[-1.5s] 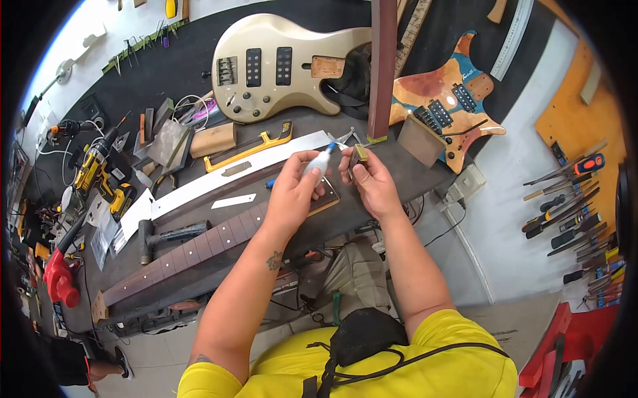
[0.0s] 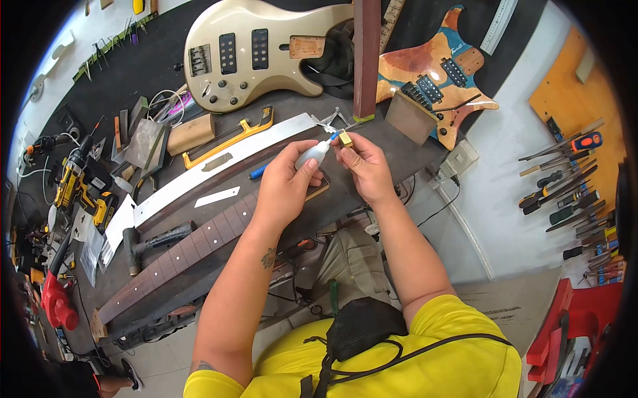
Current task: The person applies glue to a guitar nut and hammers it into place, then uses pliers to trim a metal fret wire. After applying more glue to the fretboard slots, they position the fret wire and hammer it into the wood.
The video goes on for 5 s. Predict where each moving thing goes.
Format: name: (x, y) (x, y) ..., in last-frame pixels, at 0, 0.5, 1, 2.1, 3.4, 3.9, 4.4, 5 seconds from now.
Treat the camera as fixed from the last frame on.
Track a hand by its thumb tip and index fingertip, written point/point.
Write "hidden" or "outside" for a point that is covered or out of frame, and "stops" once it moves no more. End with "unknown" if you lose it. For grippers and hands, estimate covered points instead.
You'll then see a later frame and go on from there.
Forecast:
gold and black lighter: (345, 140) (345, 141) (344, 141) (346, 139) (352, 135) (354, 134) stops
right hand: (342, 147)/(331, 140) (341, 147)/(331, 141) (340, 147)/(330, 140) (343, 145)/(334, 136) (347, 143)/(339, 135) (350, 141)/(341, 133) (353, 139)/(343, 132) (355, 138)/(344, 131)

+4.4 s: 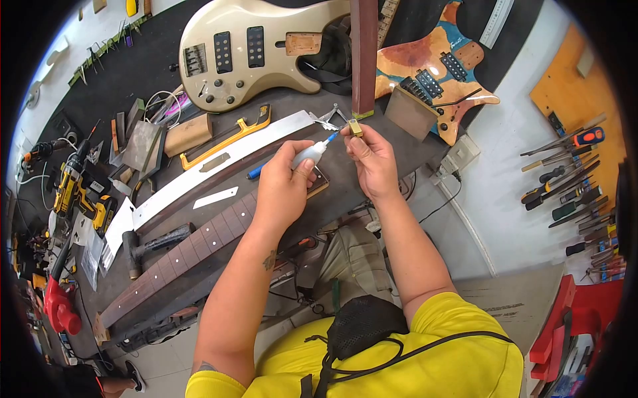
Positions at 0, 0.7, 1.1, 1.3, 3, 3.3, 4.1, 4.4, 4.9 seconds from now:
white glue bottle with blue tip: (313, 152) (313, 152) (313, 153) (313, 152) hidden (311, 151) (297, 142) (256, 159) (306, 195)
gold and black lighter: (356, 129) (357, 129) (358, 130) (355, 130) (341, 138) (342, 137) (369, 127) (364, 143) (364, 143)
right hand: (352, 136)/(342, 129) (354, 135)/(343, 128) (355, 136)/(344, 128) (352, 136)/(342, 129) (339, 146)/(330, 137) (341, 145)/(331, 134) (358, 129)/(370, 117) (364, 144)/(374, 128) (350, 191)/(348, 182)

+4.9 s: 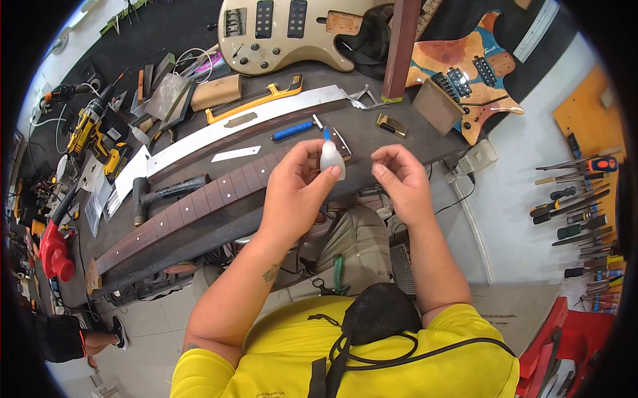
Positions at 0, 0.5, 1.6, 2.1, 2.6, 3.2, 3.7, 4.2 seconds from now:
white glue bottle with blue tip: (331, 158) (345, 170) (410, 154) (403, 154) (303, 171) (194, 139) (76, 231) (204, 170)
black mallet with brass tip: (153, 196) (153, 196) (153, 196) (153, 196) (153, 196) (153, 196) (139, 197) (378, 71)
left hand: (337, 159)/(328, 142) (349, 169)/(342, 159) (304, 165)/(302, 140) (148, 200)/(149, 181) (294, 183)/(293, 162) (184, 149)/(192, 132) (75, 246)/(76, 212) (183, 175)/(201, 151)
right hand: (373, 164)/(371, 156) (351, 185)/(346, 158) (416, 154)/(407, 145) (405, 157)/(399, 147) (314, 183)/(315, 166) (310, 52)/(313, 53) (153, 201)/(150, 187) (369, 55)/(350, 61)

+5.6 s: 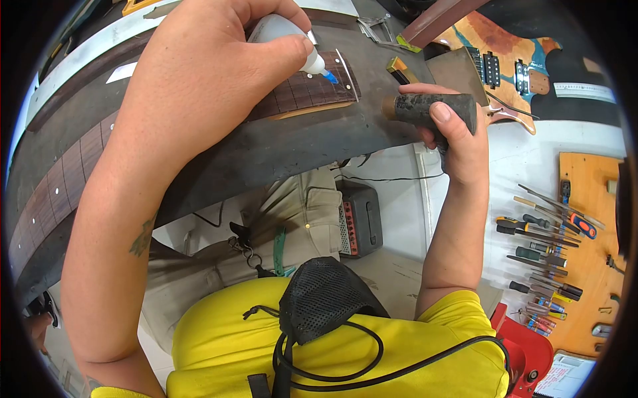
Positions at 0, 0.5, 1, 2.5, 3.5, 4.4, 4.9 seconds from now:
white glue bottle with blue tip: (290, 46) (292, 46) (289, 41) (260, 9) (258, 7) stops
black mallet with brass tip: (435, 112) (432, 112) (433, 113) (417, 94) (416, 93) (416, 89) (416, 87)
left hand: (318, 48)/(306, 42) (328, 53)/(321, 45) (320, 52)/(313, 42) (239, 13)/(246, 8) (242, 17)/(249, 10) (224, 19)/(234, 11) (237, 17)/(245, 8)
right hand: (431, 100)/(405, 90) (428, 104)/(401, 90) (428, 105)/(401, 90) (384, 89)/(380, 84) stops

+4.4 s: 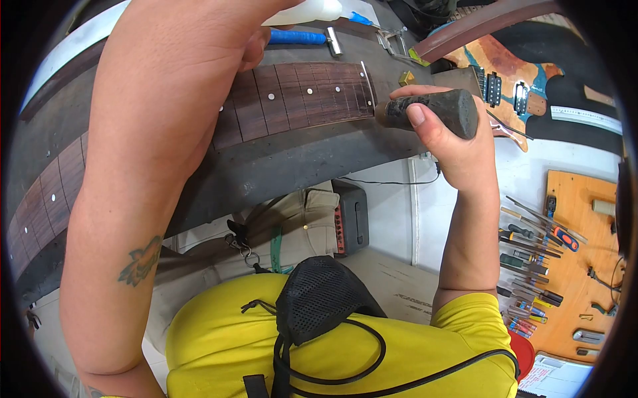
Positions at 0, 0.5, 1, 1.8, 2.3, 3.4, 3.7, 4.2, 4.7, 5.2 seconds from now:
white glue bottle with blue tip: (307, 10) (309, 12) (309, 12) (297, 9) (290, 6) (295, 21) (307, 32) (307, 32) (310, 36) (317, 47)
black mallet with brass tip: (435, 113) (434, 111) (434, 104) (422, 70) (413, 40) (424, 41) (461, 65) (484, 89) stops
left hand: (279, 21)/(282, 11) (294, 21)/(295, 10) (288, 21)/(293, 11) (263, 13)/(269, 2) (230, 10)/outside (301, 8)/(292, 1) (324, 25)/(305, 18) (320, 28)/(300, 19) (325, 34)/(300, 20) (331, 46)/(309, 27)
right hand: (408, 109)/(399, 101) (409, 109)/(399, 101) (409, 100)/(398, 93) (394, 65)/(398, 70) (397, 27)/(387, 35) (413, 21)/(400, 24) (464, 45)/(436, 44) (492, 75)/(451, 63) stops

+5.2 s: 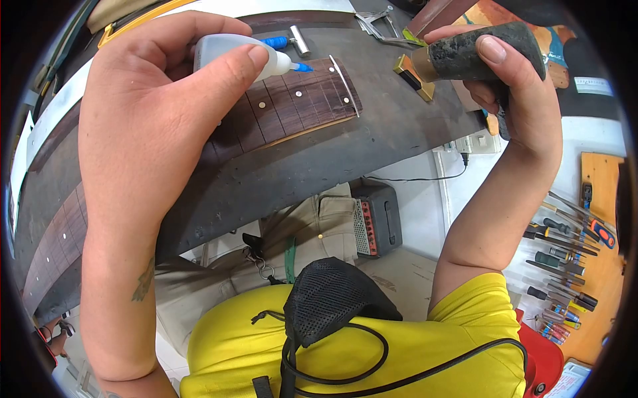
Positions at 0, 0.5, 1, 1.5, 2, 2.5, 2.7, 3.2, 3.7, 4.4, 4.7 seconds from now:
white glue bottle with blue tip: (249, 58) (257, 72) (263, 85) (257, 72) (246, 55) (241, 46) (240, 45) (243, 56) (258, 77) (261, 78) (247, 59)
black mallet with brass tip: (482, 58) (480, 56) (476, 55) (474, 58) (472, 62) (465, 64) (463, 64) (425, 36) (415, 34) (413, 40) (407, 34)
left hand: (256, 53)/(240, 39) (272, 69)/(257, 47) (283, 84)/(271, 57) (277, 64)/(264, 44) (266, 53)/(251, 39) (251, 38)/(232, 32) (250, 36)/(231, 32) (264, 45)/(253, 30) (275, 73)/(258, 52) (280, 78)/(265, 57) (265, 52)/(248, 42)

